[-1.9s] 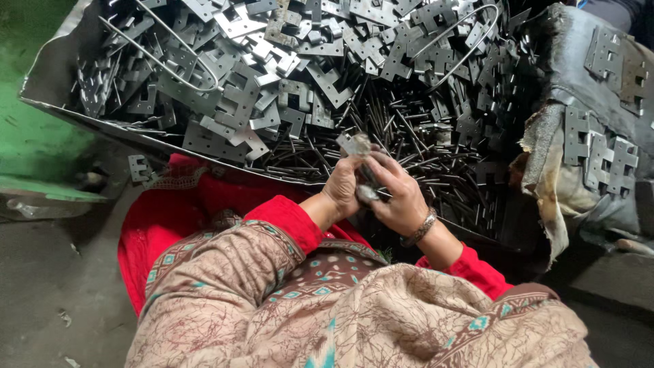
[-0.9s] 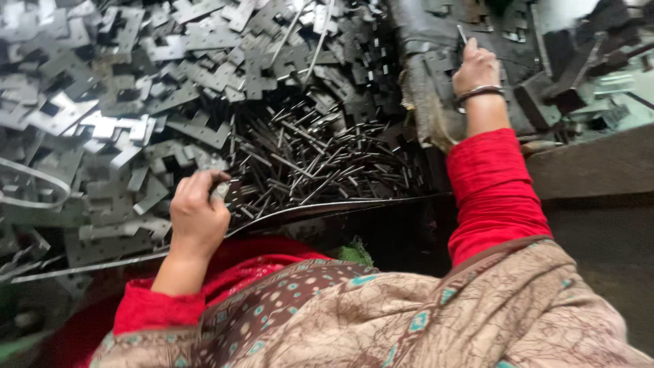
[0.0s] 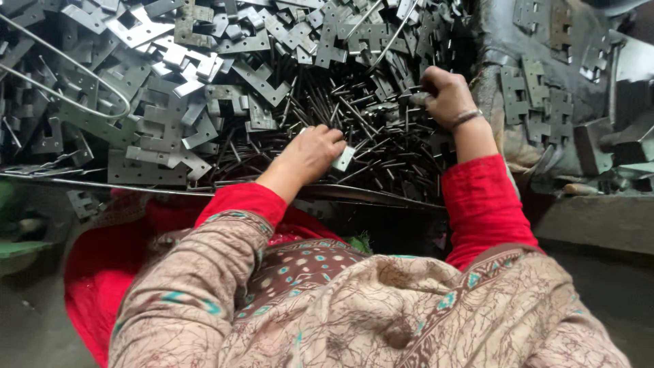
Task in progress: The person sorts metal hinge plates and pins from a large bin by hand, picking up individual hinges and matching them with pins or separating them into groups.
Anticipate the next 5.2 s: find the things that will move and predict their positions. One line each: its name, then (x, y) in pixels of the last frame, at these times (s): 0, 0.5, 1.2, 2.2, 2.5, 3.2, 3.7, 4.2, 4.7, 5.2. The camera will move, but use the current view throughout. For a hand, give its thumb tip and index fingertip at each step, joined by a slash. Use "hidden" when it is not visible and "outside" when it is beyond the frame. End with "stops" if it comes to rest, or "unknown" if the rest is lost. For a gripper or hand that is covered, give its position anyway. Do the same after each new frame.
shiny hinge plate: (335, 153) (283, 141) (383, 112) hidden hidden hidden hidden hidden hidden hidden
dark hinge plate: (421, 94) (378, 109) (388, 116) hidden hidden hidden hidden hidden hidden hidden
shiny hinge plate: hidden hidden hidden hidden (173, 109) (185, 116) (333, 130) (335, 129) (312, 141) (560, 68)
dark hinge plate: hidden hidden hidden hidden hidden (431, 99) (386, 122) (411, 108) (327, 149) hidden
left hand: (333, 149)/(341, 144) (292, 117)/(294, 105) (281, 162)/(267, 112) (173, 124)/(181, 109) (169, 123)/(176, 104) (163, 85)/(163, 61) (325, 124)/(327, 123) (326, 122)/(332, 121) (306, 126)/(321, 118) (234, 95)/(205, 74)
right hand: (420, 99)/(421, 86) (398, 94)/(394, 84) (404, 121)/(391, 99) (482, 90)/(476, 68) (439, 117)/(457, 97) (445, 83)/(441, 65) (402, 130)/(398, 95) (427, 93)/(422, 87) (336, 163)/(329, 113) (546, 72)/(569, 34)

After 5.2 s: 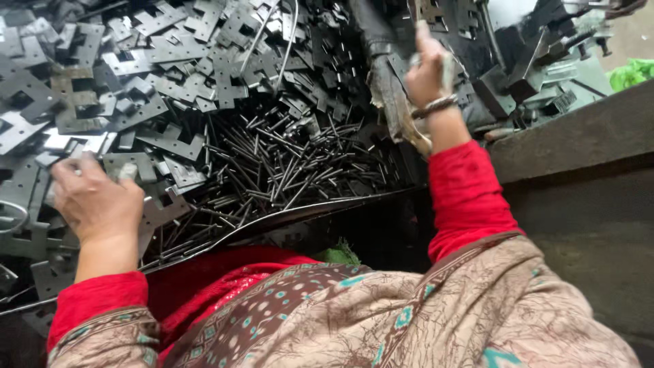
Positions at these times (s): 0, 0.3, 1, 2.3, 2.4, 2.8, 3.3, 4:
shiny hinge plate: (427, 46) (410, 43) hidden hidden hidden hidden hidden hidden
shiny hinge plate: hidden (70, 157) (57, 196) (151, 176) (80, 185) (203, 199) (349, 69) (411, 52)
dark hinge plate: hidden hidden hidden (315, 118) (317, 112) (214, 197) hidden hidden
shiny hinge plate: hidden hidden hidden hidden hidden hidden (170, 207) (14, 247)
left hand: (127, 167)/(85, 157) (124, 173)/(82, 160) outside (147, 160)/(143, 160) (86, 166)/(86, 156) (181, 188)/(204, 169) (163, 225)/(155, 197) (15, 240)/outside
right hand: (418, 52)/(422, 16) (406, 61)/(412, 35) (330, 107)/(336, 82) (320, 105)/(322, 94) (315, 98)/(315, 90) (230, 209)/(206, 183) (363, 91)/(361, 60) (322, 94)/(318, 90)

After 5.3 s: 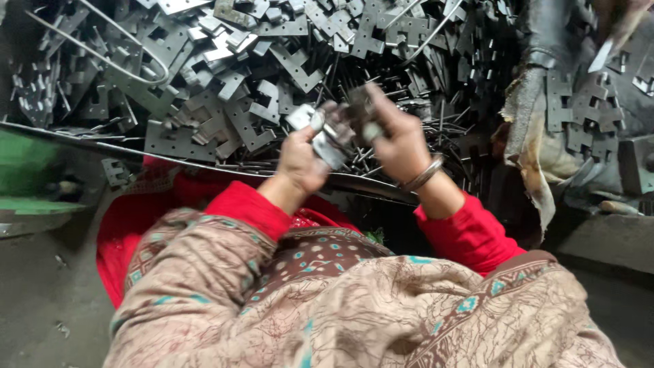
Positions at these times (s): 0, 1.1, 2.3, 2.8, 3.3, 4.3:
U-shaped metal rod: (424, 26) (424, 26) (434, 9) (370, 95) (370, 97) outside
shiny hinge plate: (319, 135) (604, 106) hidden hidden hidden hidden
grey metal hinge with pin: hidden (260, 127) (290, 136) (259, 104) (253, 118) (291, 118)
left hand: (323, 123)/(328, 108) (242, 117)/(252, 109) (295, 153)/(300, 148) (284, 104)/(278, 90) (239, 93)/(247, 88) (278, 117)/(288, 99)
right hand: (372, 130)/(370, 87) (640, 94)/outside (429, 63)/(420, 50) (371, 90)/(375, 55) (395, 103)/(399, 98) (380, 8)/outside

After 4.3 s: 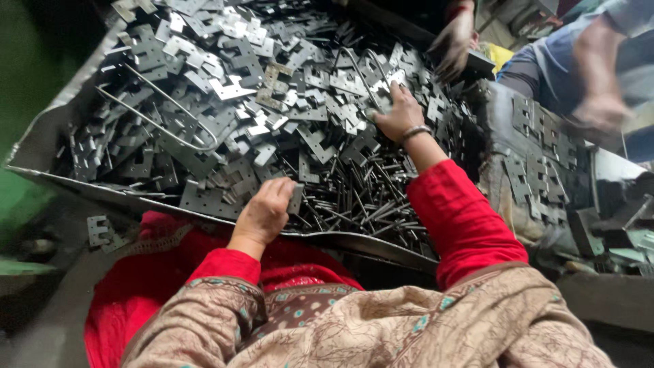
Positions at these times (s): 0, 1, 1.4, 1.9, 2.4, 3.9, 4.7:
U-shaped metal rod: (370, 82) (370, 132) (388, 204) (403, 214) (322, 90) (294, 135) (341, 91)
grey metal hinge with pin: (293, 198) (287, 197) (291, 204) (293, 204) (282, 198) (236, 172) (238, 174)
left hand: (281, 197)/(291, 182) (274, 200)/(285, 187) (277, 206)/(287, 195) (279, 206)/(290, 192) (269, 199)/(279, 185) (237, 165)/(231, 154) (235, 184)/(230, 154)
right hand: (370, 113)/(391, 83) (394, 166)/(399, 132) (414, 246)/(421, 200) (424, 250)/(438, 206) (313, 116)/(337, 101) (306, 157)/(299, 103) (338, 81)/(338, 71)

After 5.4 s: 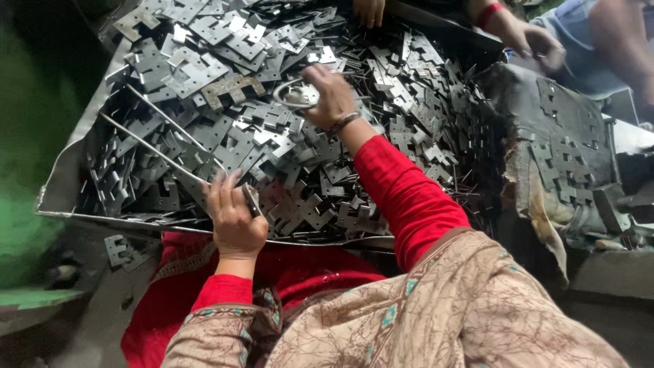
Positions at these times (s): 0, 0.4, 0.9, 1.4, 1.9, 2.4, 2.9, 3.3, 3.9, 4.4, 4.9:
U-shaped metal rod: (296, 97) (226, 169) (156, 235) (253, 175) (323, 191) (345, 230) (221, 177) stops
grey metal hinge with pin: (250, 200) (245, 205) (237, 210) (230, 216) (242, 212) (229, 210) (262, 220) (268, 210) (198, 233) (290, 304) (282, 304)
left hand: (247, 199)/(245, 188) (258, 202)/(256, 187) (250, 195)/(243, 184) (237, 201)/(235, 198) (247, 204)/(249, 203) (237, 199)/(240, 193) (265, 217)/(268, 207) (258, 213)/(264, 198) (187, 219)/(190, 209) (279, 277)/(289, 275) (284, 289)/(284, 279)
right hand: (288, 98)/(300, 84) (215, 208)/(202, 156) (137, 255)/(114, 238) (262, 160)/(260, 136) (324, 185)/(321, 175) (335, 230)/(337, 209) (267, 155)/(217, 143) (412, 220)/(402, 190) (389, 229)/(402, 195) (410, 232)/(409, 218) (404, 242)/(409, 229)

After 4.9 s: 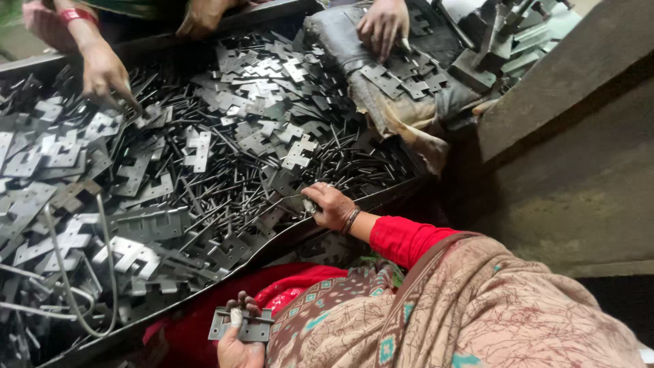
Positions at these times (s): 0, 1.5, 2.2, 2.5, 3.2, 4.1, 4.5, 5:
grey metal hinge with pin: (241, 325) hidden hidden hidden outside outside outside outside
left hand: (236, 311)/(232, 303) (170, 360)/(169, 349) outside/(148, 365) outside/(147, 367) outside/(118, 366) outside/(123, 366) outside/(122, 367) outside
right hand: (308, 205)/(302, 192) (318, 199)/(316, 188) (323, 199)/(316, 186) (322, 197)/(315, 185) (319, 191)/(307, 174) (304, 189)/(298, 178) stops

